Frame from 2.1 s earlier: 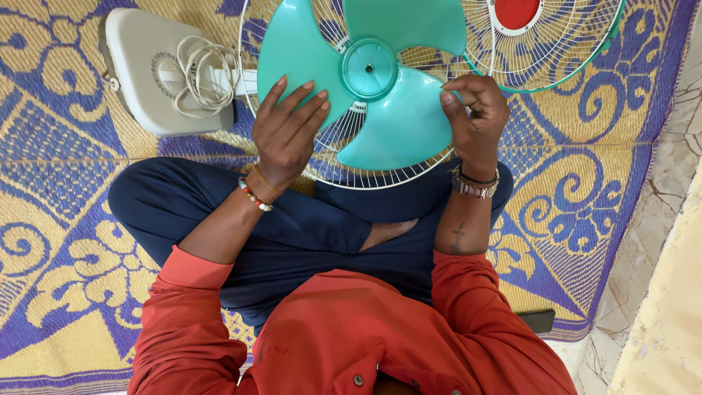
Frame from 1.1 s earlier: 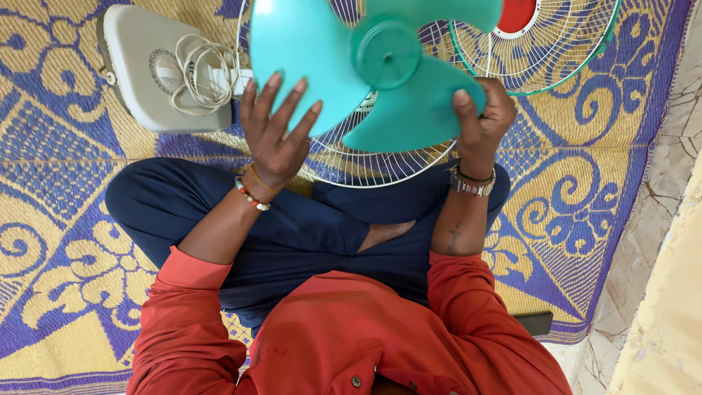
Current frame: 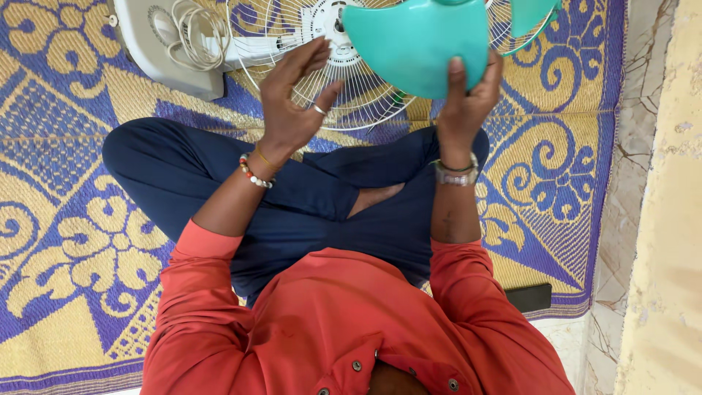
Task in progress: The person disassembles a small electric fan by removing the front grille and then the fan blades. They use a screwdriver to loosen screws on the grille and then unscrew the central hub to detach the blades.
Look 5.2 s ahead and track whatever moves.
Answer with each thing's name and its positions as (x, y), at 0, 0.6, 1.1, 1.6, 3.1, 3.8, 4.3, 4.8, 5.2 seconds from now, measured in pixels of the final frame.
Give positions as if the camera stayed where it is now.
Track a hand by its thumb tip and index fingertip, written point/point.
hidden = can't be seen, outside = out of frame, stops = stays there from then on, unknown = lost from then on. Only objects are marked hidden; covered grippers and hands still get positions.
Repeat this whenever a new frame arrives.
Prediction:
teal three-blade fan propeller: (450, 16) outside outside outside outside (264, 9) outside outside outside
green-handled screwdriver: (407, 75) (407, 75) (407, 75) (407, 75) (407, 75) (407, 75) (407, 75) (441, 33) outside
small metal screw: hidden hidden hidden (350, 10) hidden hidden outside outside outside
left hand: (342, 84)/(318, 32) outside outside (365, 49)/(370, 11) outside (261, 1)/outside (275, 0)/outside (280, 4)/outside outside
right hand: (453, 59)/(468, 44) (291, 145)/(295, 101) (289, 130)/(282, 98) (289, 144)/(283, 92) (308, 147)/(302, 122) (411, 66)/(420, 66) (397, 65)/(415, 50) (442, 30)/(458, 19) (553, 31)/(623, 36)

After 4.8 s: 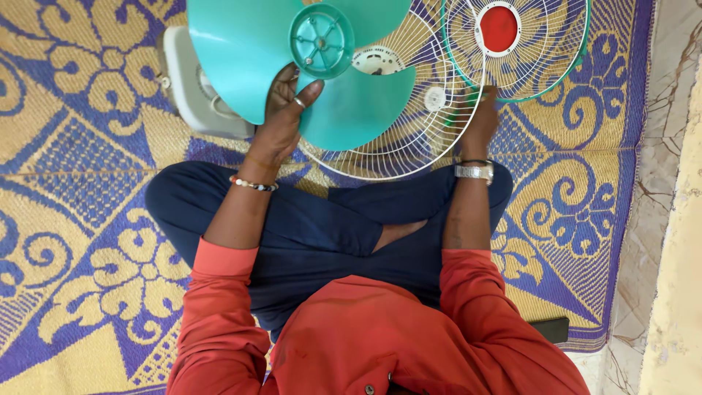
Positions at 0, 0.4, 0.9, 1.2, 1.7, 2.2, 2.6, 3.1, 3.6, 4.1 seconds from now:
teal three-blade fan propeller: (320, 42) (336, 41) (321, 31) (319, 27) (333, 34) (325, 29) (325, 28) (327, 29) (323, 33) (330, 38)
green-handled screwdriver: (466, 105) (573, 120) (371, 154) (358, 156) (350, 146) (355, 154) (353, 153) (346, 153) (334, 157) (326, 166)
small metal screw: (308, 60) (322, 59) (307, 60) (304, 57) (293, 79) (286, 73) (285, 72) (286, 74) (278, 83) (287, 86)
left hand: (321, 87)/(313, 56) (324, 83)/(320, 58) (309, 83)/(310, 77) (309, 82)/(308, 68) (317, 85)/(315, 73) (311, 82)/(314, 59) (312, 82)/(311, 56) (317, 84)/(315, 59) (321, 88)/(317, 65) (324, 91)/(323, 68)
right hand: (463, 97)/(479, 89) (594, 140)/(667, 156) (402, 177)/(442, 188) (388, 173)/(412, 197) (386, 161)/(398, 187) (387, 167)/(404, 197) (387, 164)/(401, 194) (373, 166)/(385, 189) (361, 192)/(402, 187) (338, 214)/(361, 211)

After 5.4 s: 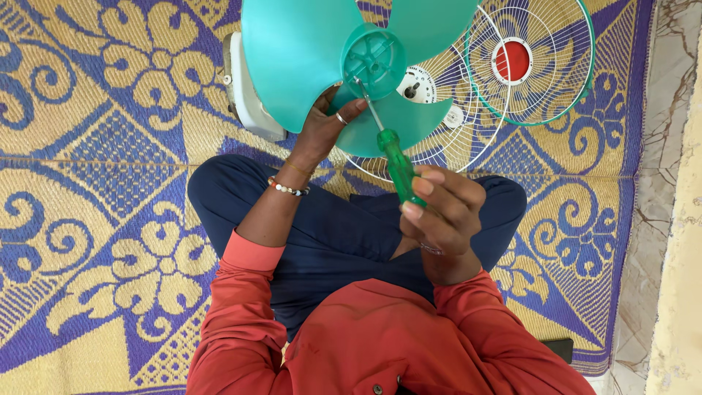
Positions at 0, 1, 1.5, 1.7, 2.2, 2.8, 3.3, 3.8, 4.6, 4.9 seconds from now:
teal three-blade fan propeller: (372, 61) (371, 63) (371, 63) (373, 62) (391, 72) (394, 75) (372, 64) stops
green-handled screwdriver: (388, 142) (385, 145) (433, 163) (504, 174) (408, 129) (414, 136) (457, 153) (449, 155) (457, 156) (456, 157)
small metal screw: (356, 80) (349, 82) (353, 83) (354, 85) (373, 95) (384, 102) (435, 122) (426, 130) hidden hidden
left hand: (362, 105)/(357, 81) (361, 107)/(355, 80) (361, 106)/(356, 81) (363, 107)/(358, 83) (376, 118)/(374, 102) (377, 119)/(372, 98) (360, 108)/(361, 82) stops
right hand: (400, 192)/(405, 202) (408, 193)/(412, 202) (477, 215)/(497, 209) (570, 218)/(601, 203) (384, 104)/(394, 100) (392, 110)/(397, 101) (431, 123)/(441, 119) (423, 130)/(431, 126) (439, 132)/(442, 134) (439, 136)/(441, 138)

